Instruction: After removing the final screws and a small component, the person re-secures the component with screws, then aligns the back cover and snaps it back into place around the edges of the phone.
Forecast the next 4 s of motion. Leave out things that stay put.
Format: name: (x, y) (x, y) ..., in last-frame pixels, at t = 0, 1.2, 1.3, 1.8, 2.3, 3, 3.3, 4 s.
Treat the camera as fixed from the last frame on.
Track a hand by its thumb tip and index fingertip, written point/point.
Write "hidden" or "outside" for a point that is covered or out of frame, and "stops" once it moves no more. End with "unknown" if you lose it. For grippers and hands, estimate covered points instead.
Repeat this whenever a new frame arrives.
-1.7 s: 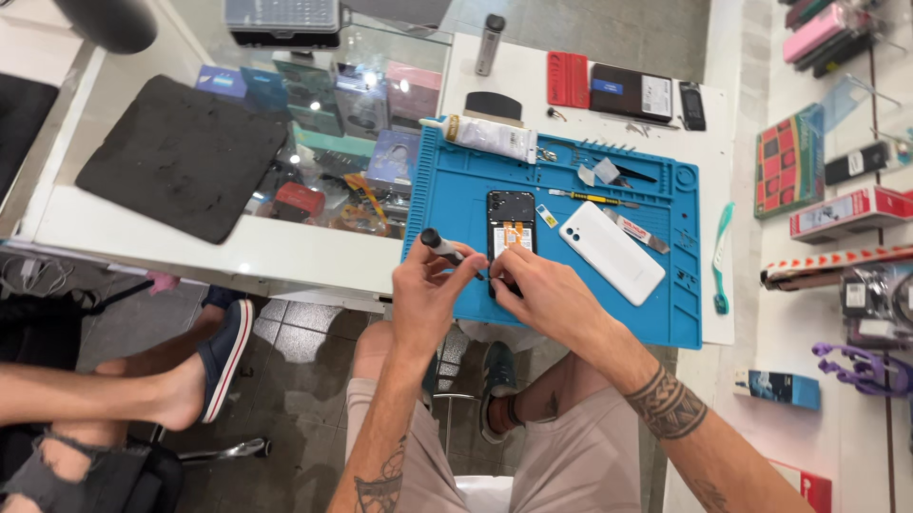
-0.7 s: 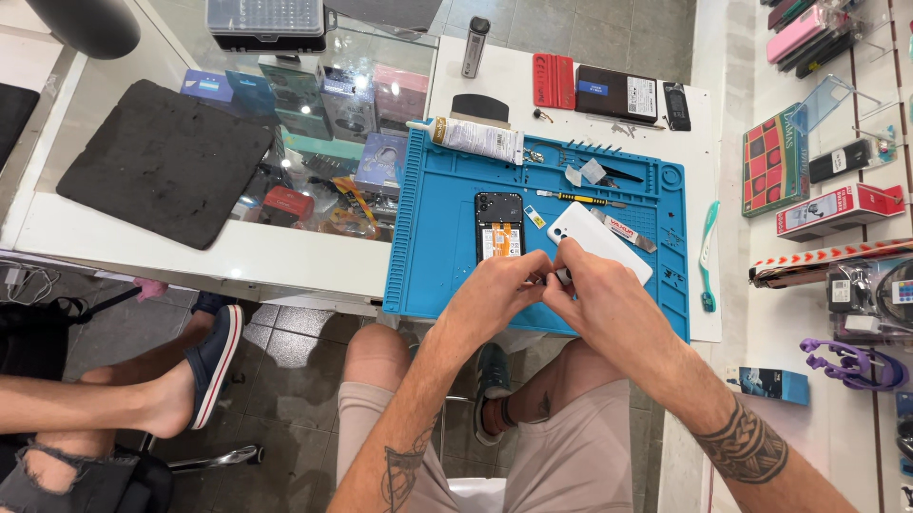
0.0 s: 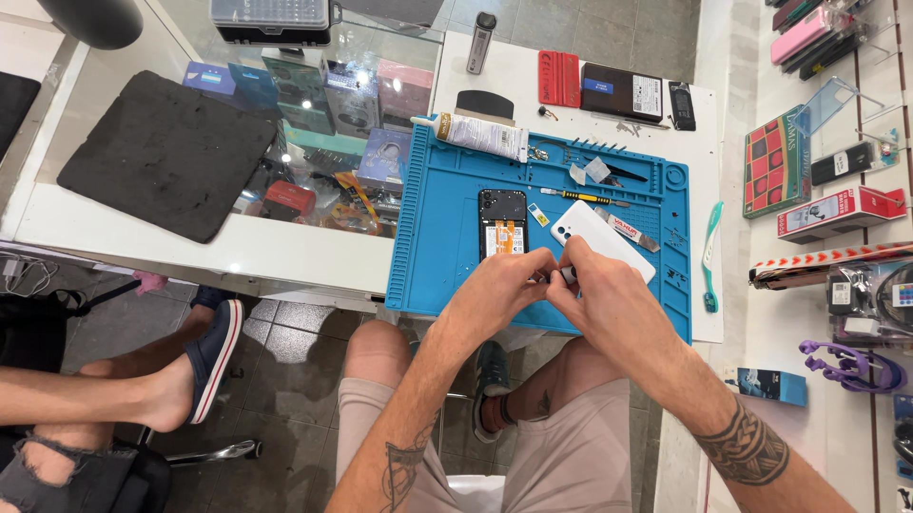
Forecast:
black and silver precision screwdriver: hidden hidden hidden hidden hidden (457, 247) (433, 224) (454, 234)
left hand: (552, 289)/(555, 280) (551, 286)/(543, 279) (556, 292)/(545, 280) (560, 293)/(546, 279) (558, 297)/(546, 276) (494, 256)/(473, 248) (450, 232)/(431, 230) (506, 293)/(493, 259)
right hand: (555, 273)/(564, 278) (542, 287)/(550, 277) (549, 288)/(551, 278) (555, 287)/(560, 284) (552, 291)/(552, 279) (494, 293)/(493, 287) (508, 257)/(504, 247) (543, 254)/(535, 244)

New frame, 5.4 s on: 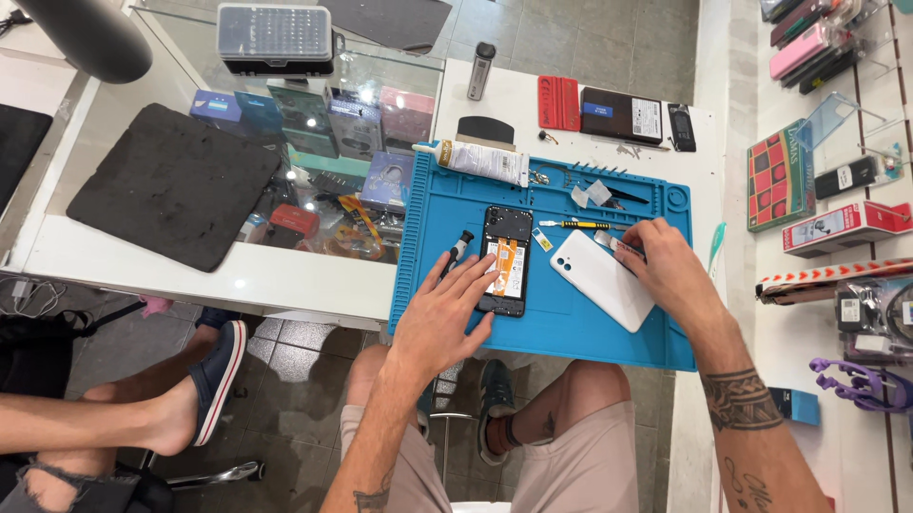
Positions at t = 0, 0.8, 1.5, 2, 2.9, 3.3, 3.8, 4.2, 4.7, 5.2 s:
flat metal pry tool with red lettering: (619, 247) hidden hidden hidden hidden hidden hidden hidden hidden (526, 305)
right hand: (621, 254)/(625, 240) (531, 298)/(530, 299) (529, 298)/(532, 304) (520, 288)/(530, 295) (550, 322)/(541, 312) (533, 303)/(533, 309) (533, 304)/(537, 309) (529, 300)/(538, 305) (532, 300)/(538, 308) (534, 298)/(537, 316)

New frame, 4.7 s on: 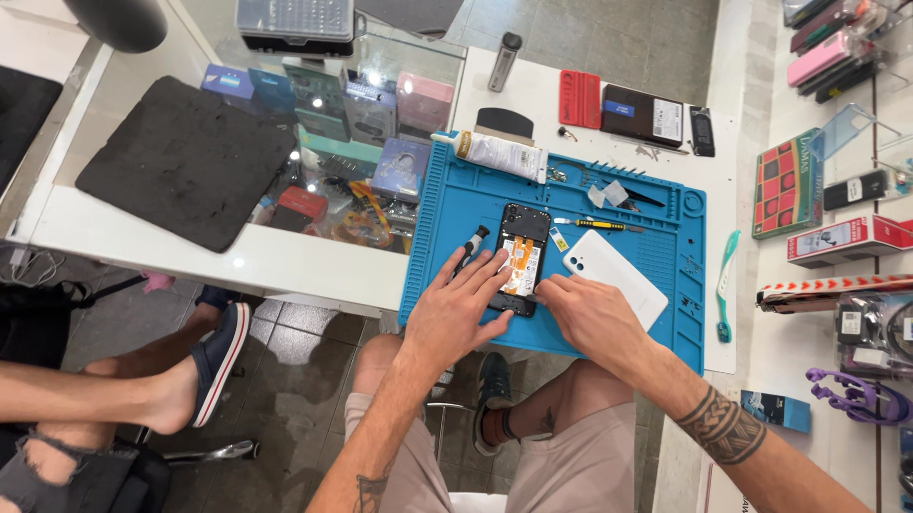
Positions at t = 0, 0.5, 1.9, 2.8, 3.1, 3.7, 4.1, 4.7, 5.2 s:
flat metal pry tool with red lettering: hidden (541, 305) (543, 299) (540, 306) (544, 312) (555, 324) (545, 324) stops
left hand: (511, 311)/(512, 270) (511, 310)/(512, 271) (512, 311)/(514, 271) (517, 313)/(515, 295) (510, 298)/(514, 292) (497, 315)/(512, 283) (490, 313)/(511, 282) stops
right hand: (544, 299)/(549, 307) (546, 296)/(548, 315) (541, 297)/(545, 310) (543, 306)/(541, 326) (567, 308)/(564, 302) (548, 332)/(553, 319) (542, 331)/(545, 323) (536, 329)/(542, 318) (534, 327)/(538, 315)

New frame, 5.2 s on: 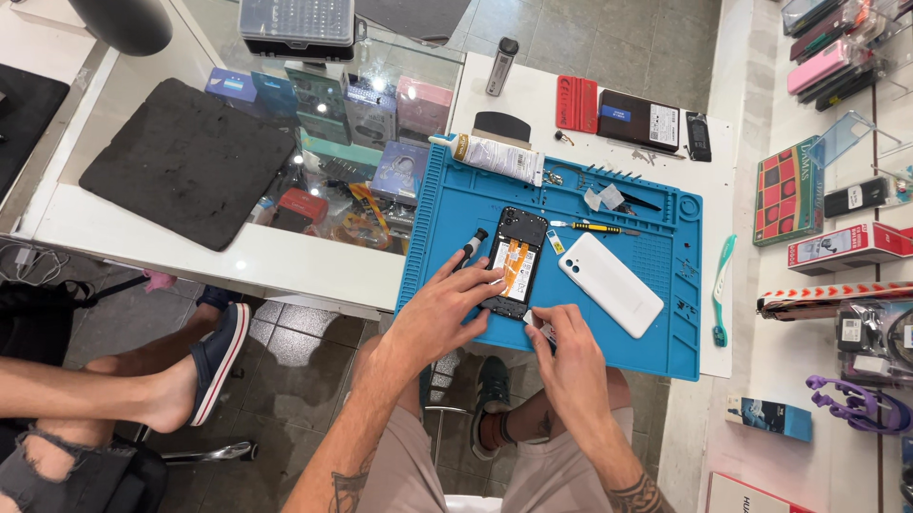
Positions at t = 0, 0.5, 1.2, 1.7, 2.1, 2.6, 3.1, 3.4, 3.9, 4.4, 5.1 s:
flat metal pry tool with red lettering: (538, 326) (539, 327) (545, 327) (543, 334) (544, 333) (575, 305) (589, 286) (586, 278) (590, 267) (592, 270) (613, 277)
left hand: (488, 309)/(507, 285) (487, 309)/(505, 284) (489, 308)/(507, 285) (490, 310)/(506, 284) (490, 310)/(505, 284) (497, 307)/(508, 277) (470, 312)/(467, 288) (479, 293)/(472, 280) (497, 299)/(503, 288) (475, 285)/(497, 271) (487, 298)/(503, 268)
right hand: (530, 328)/(534, 316) (527, 326)/(530, 317) (531, 326)/(533, 313) (526, 333)/(530, 316) (526, 333)/(530, 316) (551, 300)/(562, 284) (555, 291)/(563, 279) (558, 290)/(563, 278) (560, 292)/(563, 279) (557, 293)/(564, 279) (546, 324)/(518, 304)

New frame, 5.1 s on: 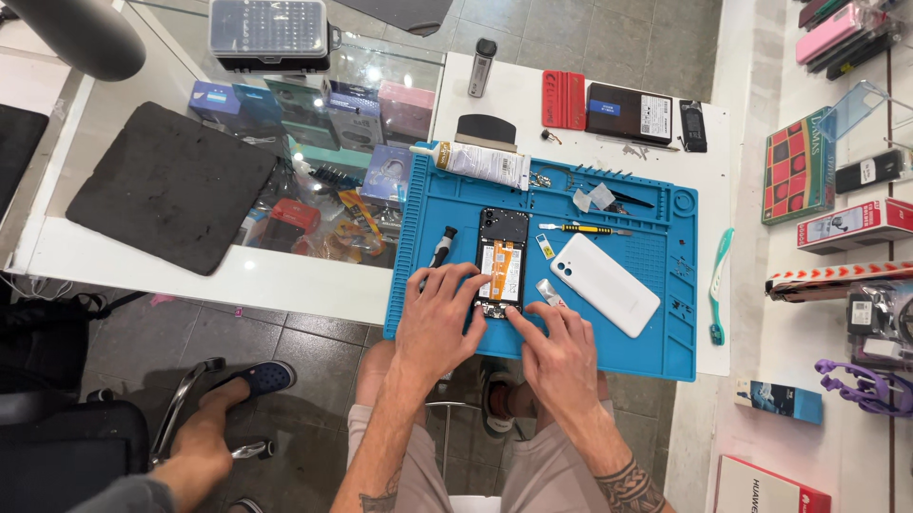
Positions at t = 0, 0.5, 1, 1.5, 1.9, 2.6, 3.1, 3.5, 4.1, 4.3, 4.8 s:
small black speaker cover module: hidden hidden hidden hidden hidden hidden hidden hidden (720, 367) (720, 367) (674, 346)
left hand: (474, 309)/(489, 279) (473, 303)/(490, 280) (478, 302)/(490, 280) (481, 303)/(490, 279) (483, 303)/(491, 278) (481, 303)/(493, 279) (484, 308)/(495, 277) (486, 309)/(497, 278) (501, 318)/(492, 277) stops
right hand: (535, 332)/(506, 314) (516, 332)/(487, 311) (532, 330)/(504, 306) (532, 332)/(509, 310) (532, 332)/(510, 310) (541, 336)/(514, 309) (533, 327)/(509, 301) (508, 296)/(499, 250) (507, 318)/(496, 272) (502, 334)/(498, 286) (645, 341)/(670, 323)

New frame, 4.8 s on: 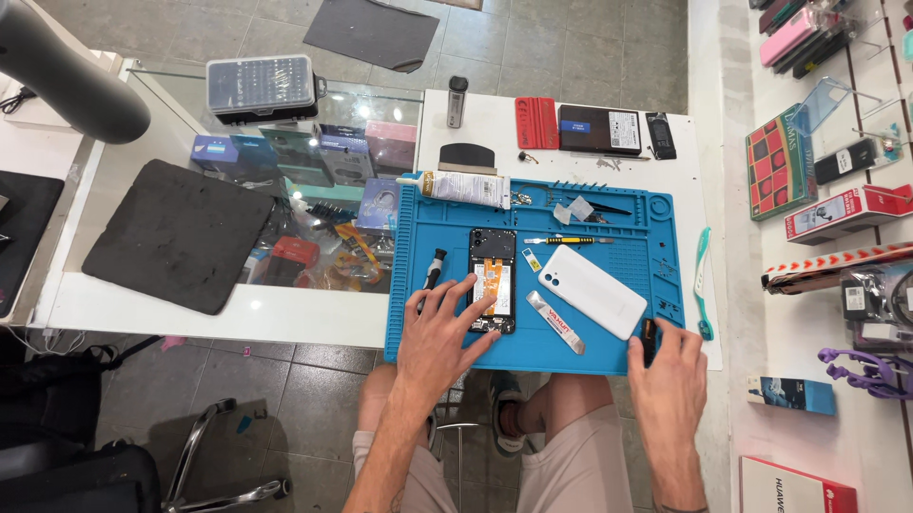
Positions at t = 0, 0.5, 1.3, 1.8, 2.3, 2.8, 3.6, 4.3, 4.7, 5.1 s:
small black speaker cover module: (649, 341) (651, 337) (518, 373) (496, 322) (495, 319) (495, 318) stops
left hand: (497, 332)/(492, 297) (474, 317)/(476, 283) (502, 388)/(498, 369) (474, 338)/(469, 315) (472, 333)/(472, 317) (469, 337)/(467, 317) (464, 355)/(475, 321) stops
right hand: (635, 342)/(658, 323) (662, 338)/(656, 336) (516, 384)/(512, 363) (502, 337)/(502, 316) (500, 333)/(498, 316) (510, 339)/(511, 317) (522, 356)/(505, 325) (535, 350)/(513, 320) stops

